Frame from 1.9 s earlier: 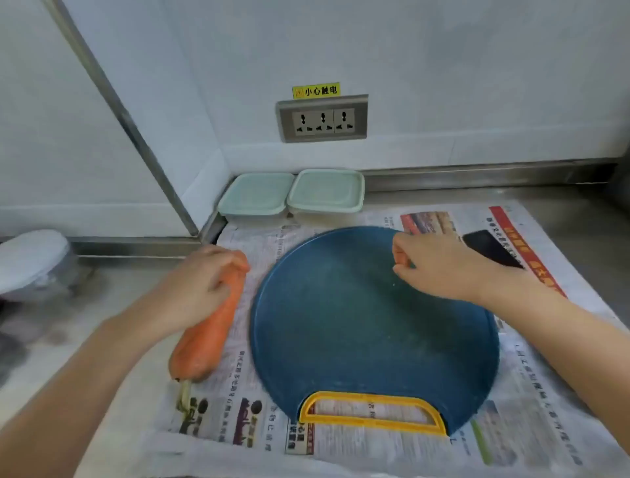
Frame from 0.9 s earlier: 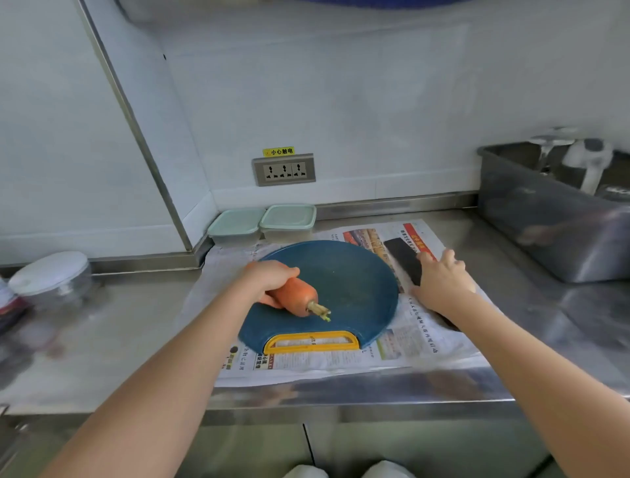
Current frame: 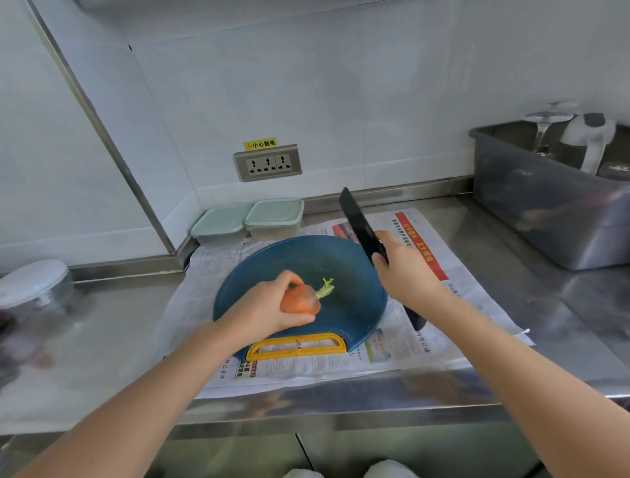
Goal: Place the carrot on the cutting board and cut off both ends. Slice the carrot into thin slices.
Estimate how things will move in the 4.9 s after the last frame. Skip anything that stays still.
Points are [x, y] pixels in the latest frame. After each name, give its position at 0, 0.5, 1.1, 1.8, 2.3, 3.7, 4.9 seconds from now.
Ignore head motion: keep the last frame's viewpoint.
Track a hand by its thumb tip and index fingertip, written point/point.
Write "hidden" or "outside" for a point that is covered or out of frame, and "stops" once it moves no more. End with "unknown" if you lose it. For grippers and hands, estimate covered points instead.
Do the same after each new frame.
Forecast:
large orange carrot: [296, 301] [289, 286] [290, 287] [290, 286] [286, 285] [284, 286] [314, 289]
black kitchen knife: [376, 251] [338, 294] [341, 296] [339, 289] [334, 291] [346, 290] [362, 295]
left hand: [315, 317]/[304, 284] [307, 298]/[296, 272] [309, 299]/[301, 274] [306, 296]/[299, 276] [306, 292]/[296, 278] [302, 293]/[291, 272] [329, 298]/[325, 263]
right hand: [376, 251]/[371, 229] [334, 283]/[322, 240] [331, 285]/[314, 250] [318, 283]/[298, 251] [317, 284]/[296, 253] [335, 287]/[321, 253] [359, 288]/[356, 266]

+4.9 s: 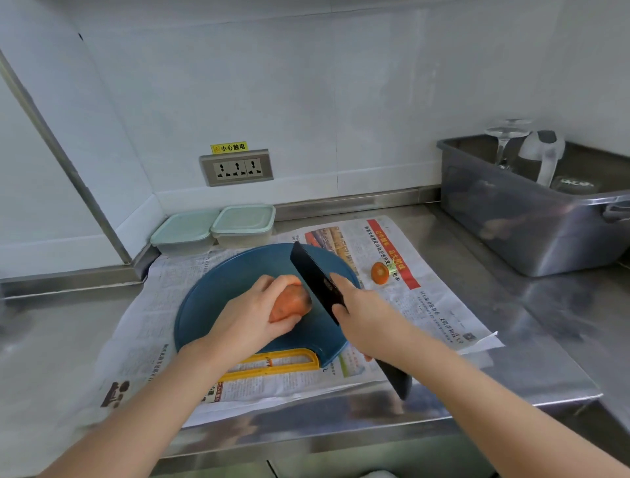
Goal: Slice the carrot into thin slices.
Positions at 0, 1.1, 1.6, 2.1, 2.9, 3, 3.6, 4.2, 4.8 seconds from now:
black kitchen knife: [337, 306] [328, 302] [320, 305] [313, 304] [307, 311] [306, 310] [326, 315] [324, 302] [325, 303]
right hand: [334, 302]/[330, 279] [320, 295]/[303, 255] [313, 301]/[299, 259] [310, 304]/[298, 259] [305, 316]/[299, 265] [303, 320]/[300, 267] [322, 325]/[328, 334] [318, 304]/[328, 325] [315, 305]/[326, 324]

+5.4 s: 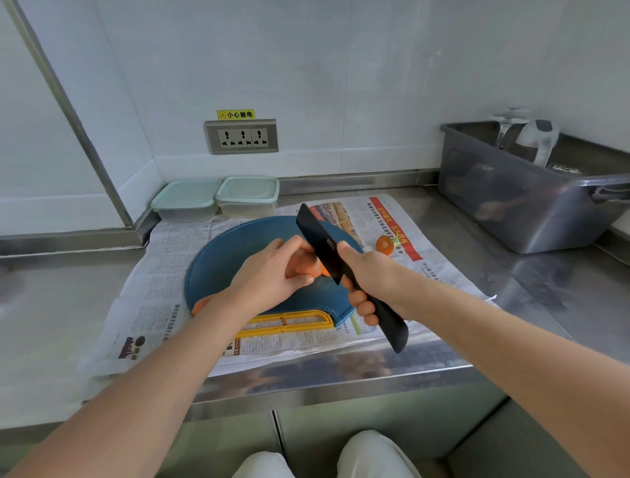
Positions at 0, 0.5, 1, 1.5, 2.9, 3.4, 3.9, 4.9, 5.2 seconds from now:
black kitchen knife: [344, 270] [331, 284] [336, 263] [339, 267] [336, 269] [329, 270] [326, 283] [345, 263] [345, 263]
right hand: [338, 247]/[349, 286] [324, 261]/[334, 293] [331, 241]/[338, 275] [333, 246]/[338, 281] [328, 252]/[335, 283] [323, 254]/[328, 282] [319, 261]/[322, 293] [337, 242]/[345, 274] [336, 244]/[344, 277]

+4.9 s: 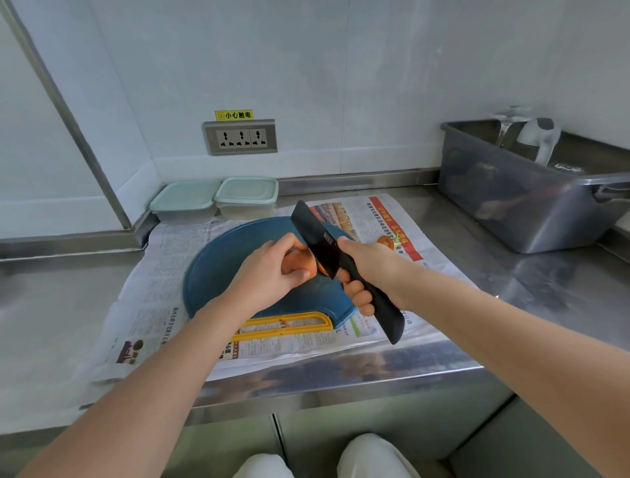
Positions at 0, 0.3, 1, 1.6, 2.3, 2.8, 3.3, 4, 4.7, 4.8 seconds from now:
black kitchen knife: [345, 264] [344, 264] [339, 266] [330, 270] [324, 274] [343, 260] [344, 263] [332, 270] [324, 278] [329, 271]
right hand: [336, 243]/[344, 276] [335, 246]/[343, 279] [329, 249]/[338, 278] [323, 253]/[330, 280] [317, 254]/[326, 286] [332, 237]/[341, 272] [333, 242]/[343, 275] [323, 248]/[334, 279] [318, 256]/[325, 291] [322, 248]/[329, 282]

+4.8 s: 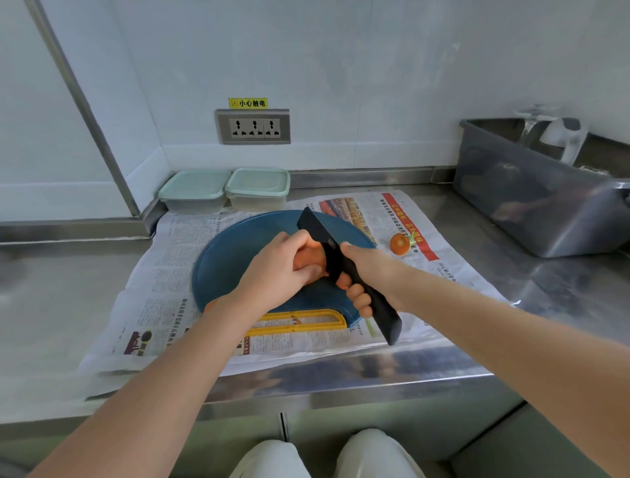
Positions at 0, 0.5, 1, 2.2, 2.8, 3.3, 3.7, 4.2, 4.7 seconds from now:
black kitchen knife: [346, 268] [359, 254] [356, 256] [332, 281] [341, 276] [356, 255] [358, 256] [357, 257] [350, 262]
left hand: [320, 266]/[316, 247] [321, 264]/[312, 249] [320, 264]/[317, 247] [323, 265]/[316, 248] [310, 274]/[315, 240] stops
right hand: [340, 244]/[347, 280] [349, 231]/[359, 265] [346, 232]/[356, 268] [325, 256]/[331, 294] [332, 253]/[340, 289] [347, 232]/[357, 267] [347, 233]/[357, 268] [346, 236]/[358, 271] [339, 240]/[349, 273]

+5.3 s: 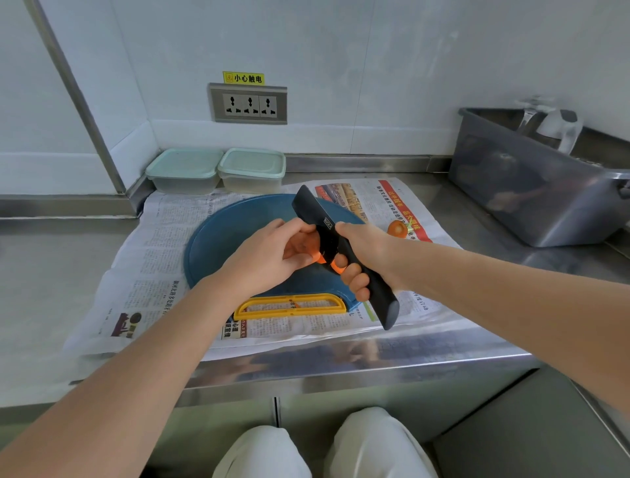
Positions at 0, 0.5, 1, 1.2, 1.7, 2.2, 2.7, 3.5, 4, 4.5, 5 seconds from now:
black kitchen knife: [344, 249] [334, 260] [329, 263] [331, 260] [362, 236] [359, 236] [352, 241] [327, 259] [354, 235] stops
right hand: [336, 230]/[344, 260] [328, 239]/[333, 269] [326, 237]/[332, 274] [324, 236]/[330, 274] [350, 212]/[360, 245] [348, 213]/[358, 246] [341, 220]/[353, 249] [325, 237]/[329, 273] [347, 211]/[355, 245] [349, 214]/[358, 249] [346, 216]/[355, 251]

